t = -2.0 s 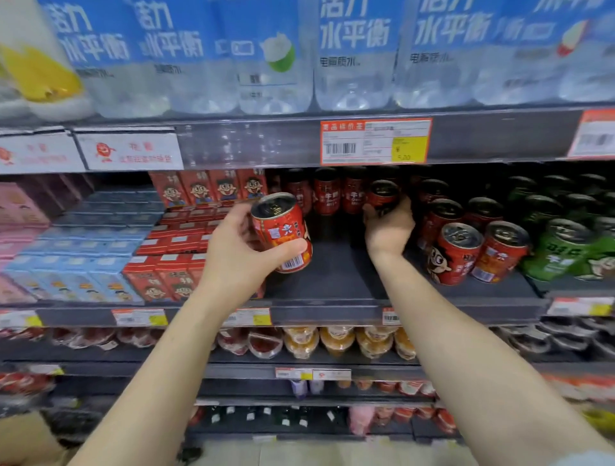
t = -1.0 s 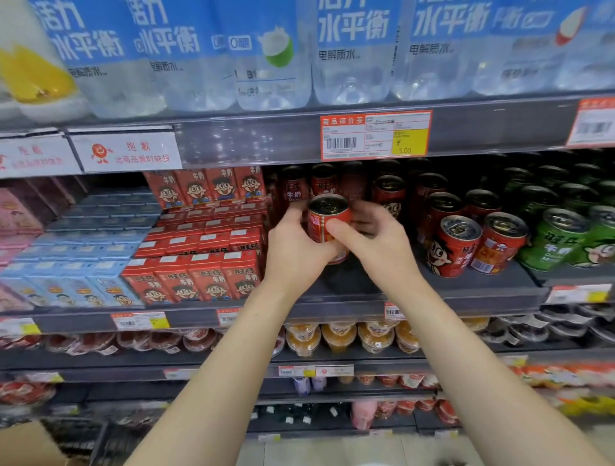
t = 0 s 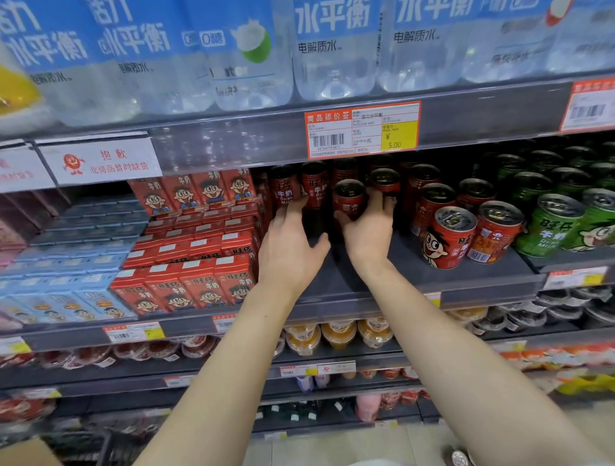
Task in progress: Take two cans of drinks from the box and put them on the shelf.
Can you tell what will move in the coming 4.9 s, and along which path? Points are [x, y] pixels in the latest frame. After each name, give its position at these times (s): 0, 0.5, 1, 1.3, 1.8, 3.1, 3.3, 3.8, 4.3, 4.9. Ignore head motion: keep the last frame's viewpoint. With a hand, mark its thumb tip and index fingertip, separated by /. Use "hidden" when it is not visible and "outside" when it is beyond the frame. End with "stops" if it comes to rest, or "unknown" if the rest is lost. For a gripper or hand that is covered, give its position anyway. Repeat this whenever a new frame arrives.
left hand: [323, 231]/[304, 199] [320, 229]/[303, 196] [288, 244]/[278, 204] [244, 294]/[238, 243] outside/[49, 391] outside outside outside outside outside
right hand: [337, 214]/[365, 194] [341, 204]/[371, 195] [323, 238]/[323, 213] [286, 283]/[295, 240] [97, 456]/[121, 389] outside outside outside outside outside

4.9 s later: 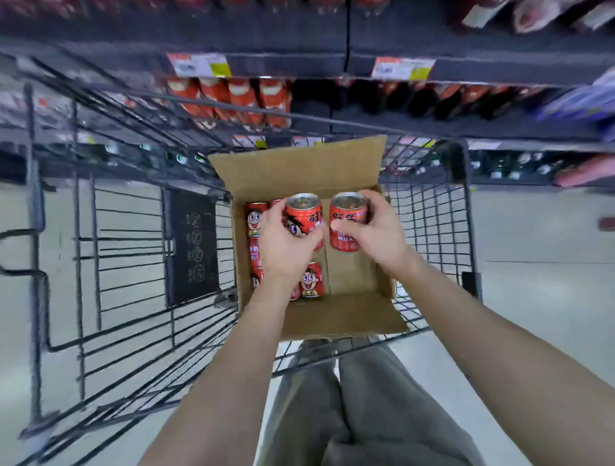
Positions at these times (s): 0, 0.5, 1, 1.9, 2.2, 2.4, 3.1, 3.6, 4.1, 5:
red milk drink can: [348, 221] outside hidden hidden hidden outside outside outside outside outside
red milk drink can: [304, 220] outside hidden hidden hidden hidden hidden hidden hidden hidden
left hand: [325, 228]/[292, 203] outside unknown
right hand: [330, 227]/[351, 204] outside unknown

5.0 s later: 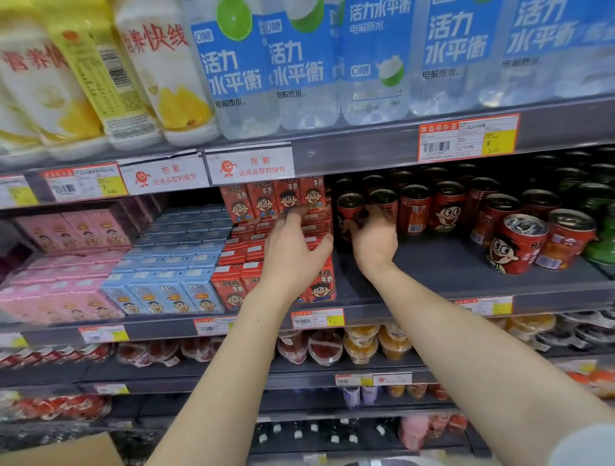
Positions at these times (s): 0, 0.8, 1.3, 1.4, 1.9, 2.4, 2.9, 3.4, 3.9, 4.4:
left hand: [328, 234]/[308, 209] [323, 278]/[315, 241] [269, 377]/[256, 330] [244, 430]/[231, 377] outside outside outside outside outside outside
right hand: [349, 222]/[365, 211] [362, 252]/[367, 230] [315, 373]/[307, 334] [292, 426]/[287, 382] outside outside outside outside outside outside

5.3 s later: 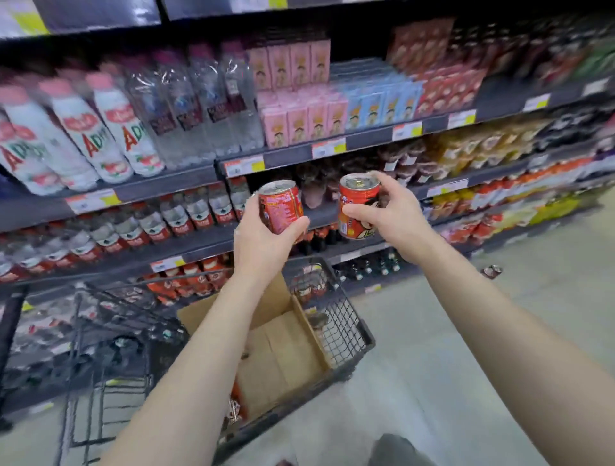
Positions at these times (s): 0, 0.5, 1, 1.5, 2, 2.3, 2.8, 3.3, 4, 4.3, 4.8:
red milk drink can: [357, 206] [571, 125] [602, 78] [544, 65] [514, 69] [509, 67] [507, 62] [514, 59] stops
red milk drink can with pink panel: [282, 208] [488, 117] [551, 73] [526, 54] [511, 54] [510, 61] [510, 63] [502, 64] stops
left hand: [307, 220]/[271, 192] [532, 124]/[469, 93] [577, 80]/[541, 50] [546, 61]/[519, 37] [532, 57]/[500, 41] [529, 64]/[500, 49] [527, 66]/[499, 52] [520, 70]/[493, 59] [515, 74]/[489, 57] [502, 81]/[488, 59] [489, 114]/[470, 85]
right hand: [344, 205]/[359, 175] [582, 115]/[588, 81] outside [546, 58]/[556, 43] [518, 63]/[528, 54] [517, 63]/[532, 53] [516, 63]/[527, 58] [532, 64]/[532, 55] [530, 65]/[525, 57] [519, 75]/[511, 62] [495, 102]/[482, 81]

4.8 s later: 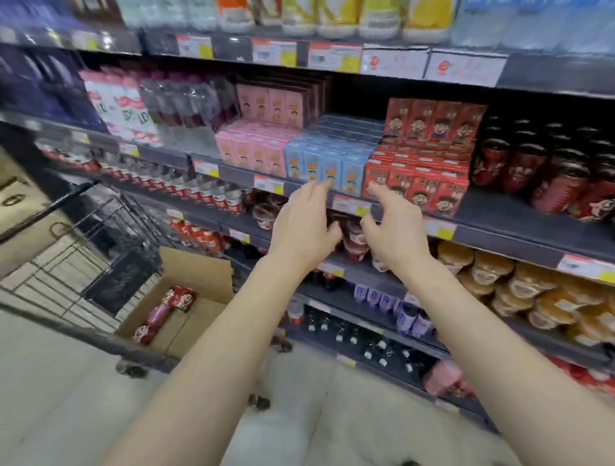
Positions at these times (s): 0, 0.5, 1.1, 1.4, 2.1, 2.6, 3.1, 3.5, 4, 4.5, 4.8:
red milk drink can: [185, 300] [185, 300] [185, 300] [185, 300] [185, 300] [187, 303] [173, 279] [165, 231] [238, 229] [435, 254] [522, 224]
red milk drink can: [173, 296] [173, 296] [173, 296] [173, 296] [173, 296] [178, 297] [158, 271] [149, 218] [206, 205] [359, 212] [445, 192]
left hand: [337, 218]/[327, 176] [91, 295]/[77, 264] [83, 289]/[81, 274] [107, 290]/[106, 276] [167, 298]/[160, 291] [181, 301]/[174, 299] [158, 279]/[159, 268] [147, 229]/[154, 208] [207, 220]/[215, 185] [373, 236]/[370, 178] [463, 213]/[456, 167]
right hand: [367, 212]/[372, 182] [130, 283]/[129, 253] [116, 279]/[129, 271] [135, 279]/[151, 277] [177, 291]/[189, 299] [178, 299]/[190, 303] [161, 278]/[180, 277] [149, 226]/[179, 224] [217, 221]/[263, 208] [403, 236]/[473, 222] [500, 214]/[556, 198]

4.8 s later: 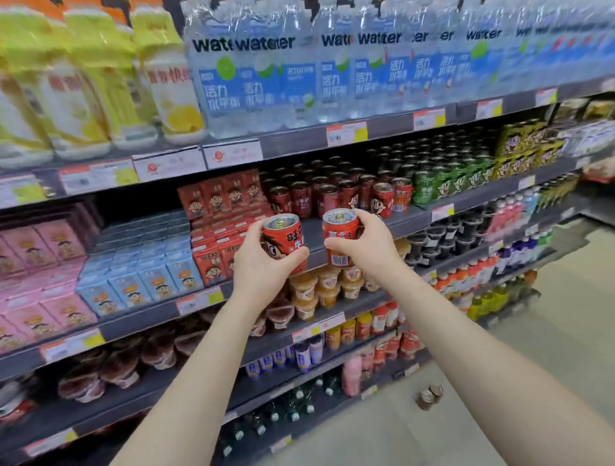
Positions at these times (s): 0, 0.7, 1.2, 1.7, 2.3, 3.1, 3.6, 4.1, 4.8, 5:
red milk drink can: [340, 236] [319, 215] [314, 209] stops
red milk drink can: [284, 242] [297, 211] [296, 202] [295, 209] [292, 210] stops
left hand: [307, 250]/[279, 221] [315, 213]/[287, 195] [314, 208]/[288, 189] [311, 212]/[287, 197] [305, 215]/[281, 196] [302, 213]/[278, 190] [298, 223]/[283, 203] [300, 287]/[277, 264] outside/[161, 461] outside
right hand: [326, 238]/[344, 212] [310, 219]/[319, 204] [306, 216]/[325, 203] [307, 210]/[324, 200] [314, 211]/[322, 201] [311, 215]/[317, 205] [316, 225]/[316, 207] [326, 271]/[319, 242] [267, 441]/[254, 401] outside

